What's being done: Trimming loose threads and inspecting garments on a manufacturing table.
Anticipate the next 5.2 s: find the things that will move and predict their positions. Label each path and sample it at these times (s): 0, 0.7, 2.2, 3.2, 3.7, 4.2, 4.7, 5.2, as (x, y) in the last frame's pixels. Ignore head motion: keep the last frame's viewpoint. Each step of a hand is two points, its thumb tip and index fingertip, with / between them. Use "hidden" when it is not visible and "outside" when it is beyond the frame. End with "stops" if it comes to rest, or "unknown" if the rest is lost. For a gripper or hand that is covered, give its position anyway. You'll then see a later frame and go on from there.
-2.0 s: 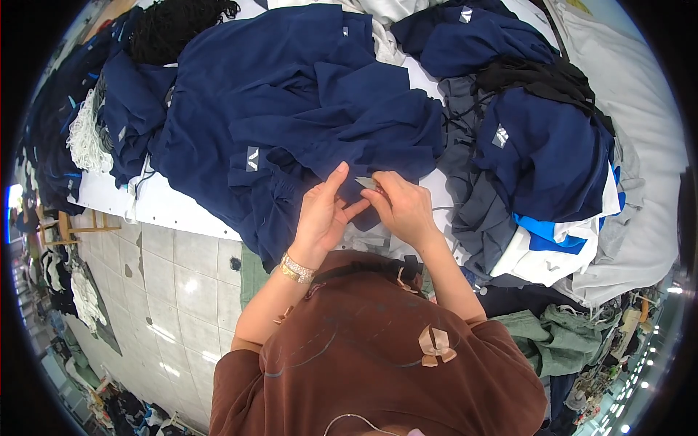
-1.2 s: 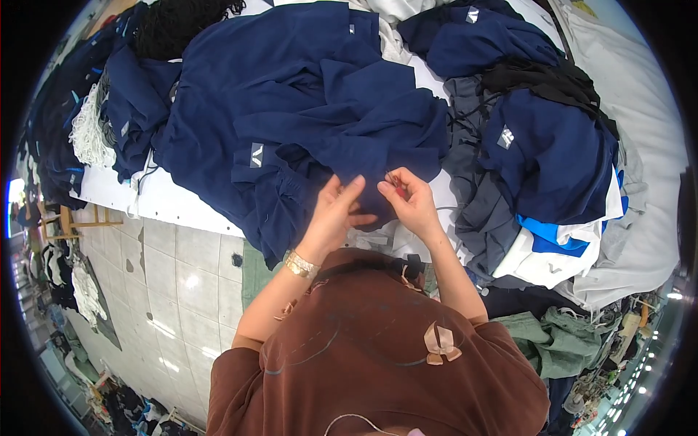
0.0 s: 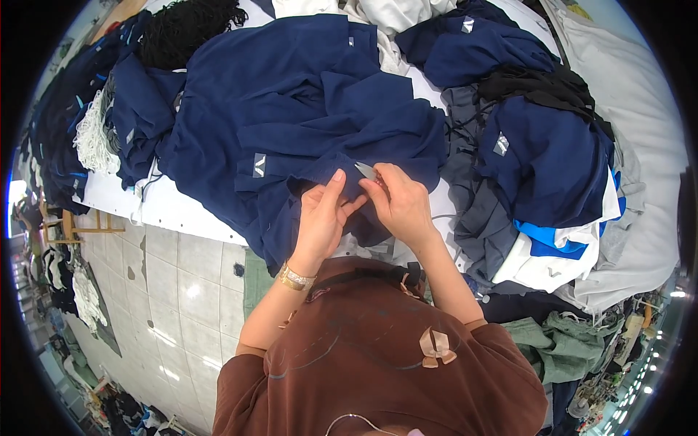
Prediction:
red-handled thread snips: (371, 173) (424, 168) (379, 196) (394, 192) (445, 168) (449, 157) (442, 154) (366, 200)
navy blue shorts: (358, 163) (365, 168) (366, 163) (354, 171) (356, 180) (360, 176) (366, 172) (364, 169)
left hand: (339, 169)/(347, 194) (299, 153)/(320, 160) (346, 179)/(349, 180) (322, 204)/(328, 195) (291, 218)/(284, 185) (295, 192)/(287, 176) (350, 190)/(343, 191) (340, 178)/(338, 186)
right hand: (365, 182)/(376, 175) (403, 170)/(405, 169) (372, 203)/(385, 203) (371, 203)/(397, 197) (426, 177)/(437, 171) (431, 163)/(443, 158) (419, 157)/(443, 151) (363, 211)/(374, 200)

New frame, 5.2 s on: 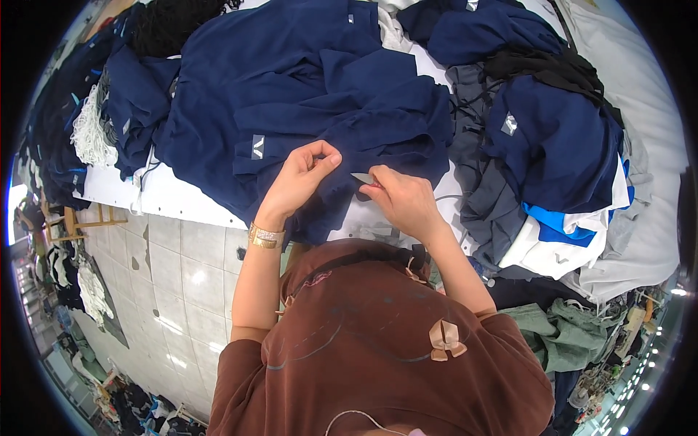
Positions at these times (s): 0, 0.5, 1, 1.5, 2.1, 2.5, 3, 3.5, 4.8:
red-handled thread snips: (369, 180) (364, 184) (432, 167) (429, 165) (435, 152) (442, 141) (439, 143) (339, 171) (366, 150)
navy blue shorts: (365, 147) (365, 147) (362, 153) (356, 159) (356, 157) (354, 157) (353, 159) (352, 144) (348, 143)
left hand: (340, 157)/(338, 165) (341, 160)/(338, 168) (338, 205)/(331, 195) (295, 188)/(286, 175) (288, 165)/(286, 165) (285, 160)/(305, 160) (287, 160)/(308, 163) (302, 155)/(315, 168) (326, 164)/(329, 171)
right hand: (365, 191)/(377, 179) (364, 195)/(376, 187) (423, 172)/(414, 155) (422, 168)/(424, 144) (423, 149)/(430, 139) (425, 137)/(428, 146) (420, 139)/(428, 142) (328, 175)/(315, 157) (341, 166)/(349, 148)

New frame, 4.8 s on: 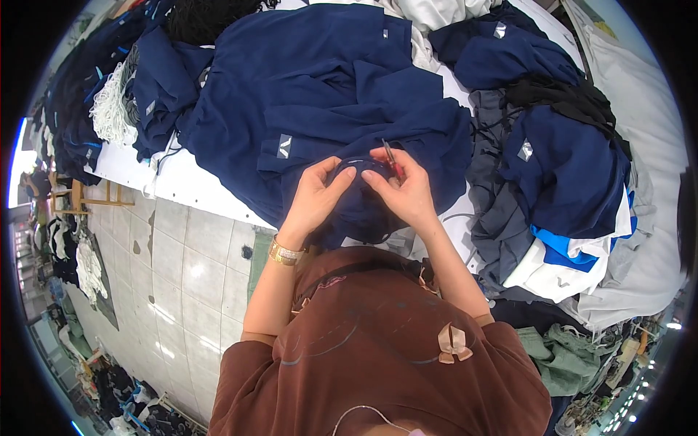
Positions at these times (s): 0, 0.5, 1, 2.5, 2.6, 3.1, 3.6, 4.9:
red-handled thread snips: (393, 161) (378, 161) (370, 168) (371, 176) (372, 167) (367, 176) (379, 160) (381, 173)
left hand: (353, 171)/(355, 178) (352, 177)/(355, 175) (354, 186)/(359, 183) (354, 189)/(358, 165) stops
right hand: (367, 174)/(376, 158) (375, 170)/(389, 163) (366, 180)/(386, 168) (357, 175)/(360, 164) (358, 172)/(360, 161) (357, 175)/(357, 167) (372, 175)/(378, 159) (372, 188)/(393, 175)

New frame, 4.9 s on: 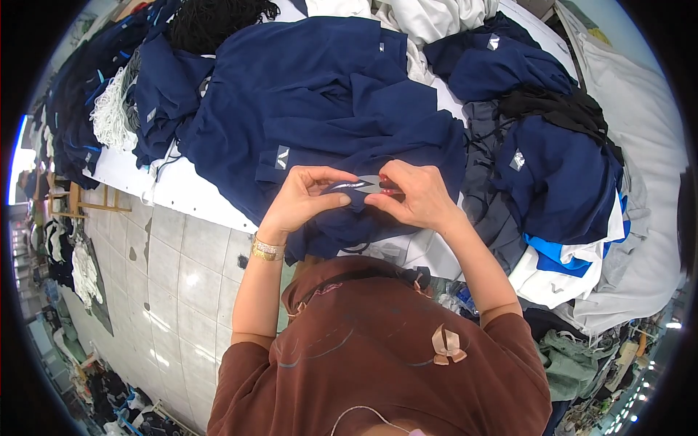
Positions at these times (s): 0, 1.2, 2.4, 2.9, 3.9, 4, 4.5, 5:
red-handled thread snips: (376, 184) (370, 189) (373, 185) (373, 189) (420, 170) (439, 167) (455, 164) (471, 167)
navy blue shorts: (371, 161) (369, 162) (371, 162) (373, 163) (368, 179) (371, 179) (384, 175) (378, 174)
left hand: (346, 200)/(355, 180) (349, 197)/(357, 181) (351, 199)/(359, 182) (352, 199)/(360, 182) (300, 192)/(304, 209) (316, 206)/(315, 230) (329, 189)/(338, 197) (298, 185)/(327, 170)
right hand: (367, 199)/(388, 186) (368, 203)/(384, 185) (369, 199)/(389, 189) (370, 200)/(393, 191) (406, 177)/(417, 178) (414, 173)/(427, 180) (443, 171)/(445, 169) (456, 166)/(457, 167)

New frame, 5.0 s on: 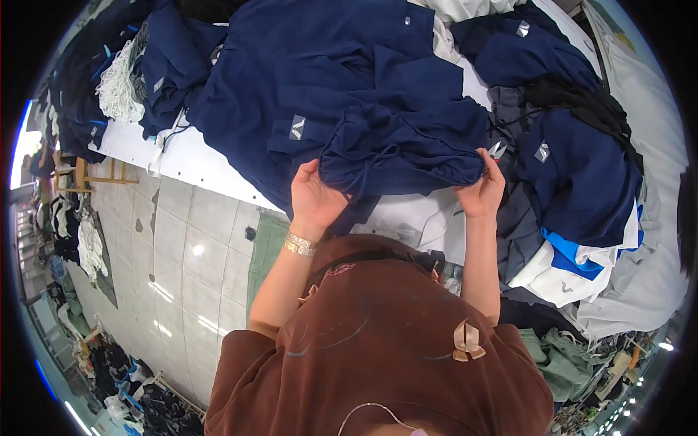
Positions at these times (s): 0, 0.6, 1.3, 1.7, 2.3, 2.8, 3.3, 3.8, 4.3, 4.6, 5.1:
red-handled thread snips: (495, 153) (490, 176) (581, 51) hidden hidden (541, 69) (570, 79) outside outside outside (468, 117)
navy blue shorts: (398, 150) (400, 156) (561, 55) (570, 22) outside (397, 117) (398, 130) (527, 94) (291, 80) (283, 106) (326, 93)
navy blue shorts: (360, 85) (360, 85) (360, 85) (360, 85) (360, 85) (360, 85) (360, 85) (360, 85) (360, 85) (360, 85) (446, 100)
left hand: (312, 157)/(344, 143) (313, 180)/(318, 167) outside outside unknown
right hand: (480, 150)/(481, 151) (487, 176)/(494, 170) unknown

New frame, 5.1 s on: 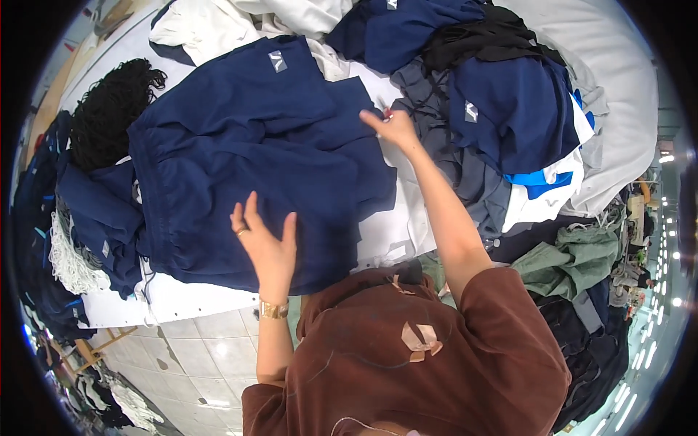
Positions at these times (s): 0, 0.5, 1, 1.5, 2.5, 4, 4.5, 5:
red-handled thread snips: (386, 113) (541, 31) (457, 107) (401, 160) (415, 154) (423, 167) stops
navy blue shorts: (256, 180) (250, 174) (242, 187) stops
navy blue shorts: (358, 109) (439, 57) (358, 160) (357, 159) (344, 173) (348, 179) stops
left hand: (292, 217)/(252, 194) (304, 220)/(263, 205) (269, 216)/(260, 206) (283, 185)/(278, 178) (340, 214)/(337, 222) (319, 237)/(296, 240) (320, 253)/(309, 232) (310, 239)/(324, 224)
right hand: (364, 117)/(384, 124) outside/(511, 1) (383, 236)/(379, 229) (390, 161)/(394, 151) (395, 157)/(395, 160) (412, 159)/(388, 158) (411, 168)/(394, 166) (412, 168)/(394, 165)

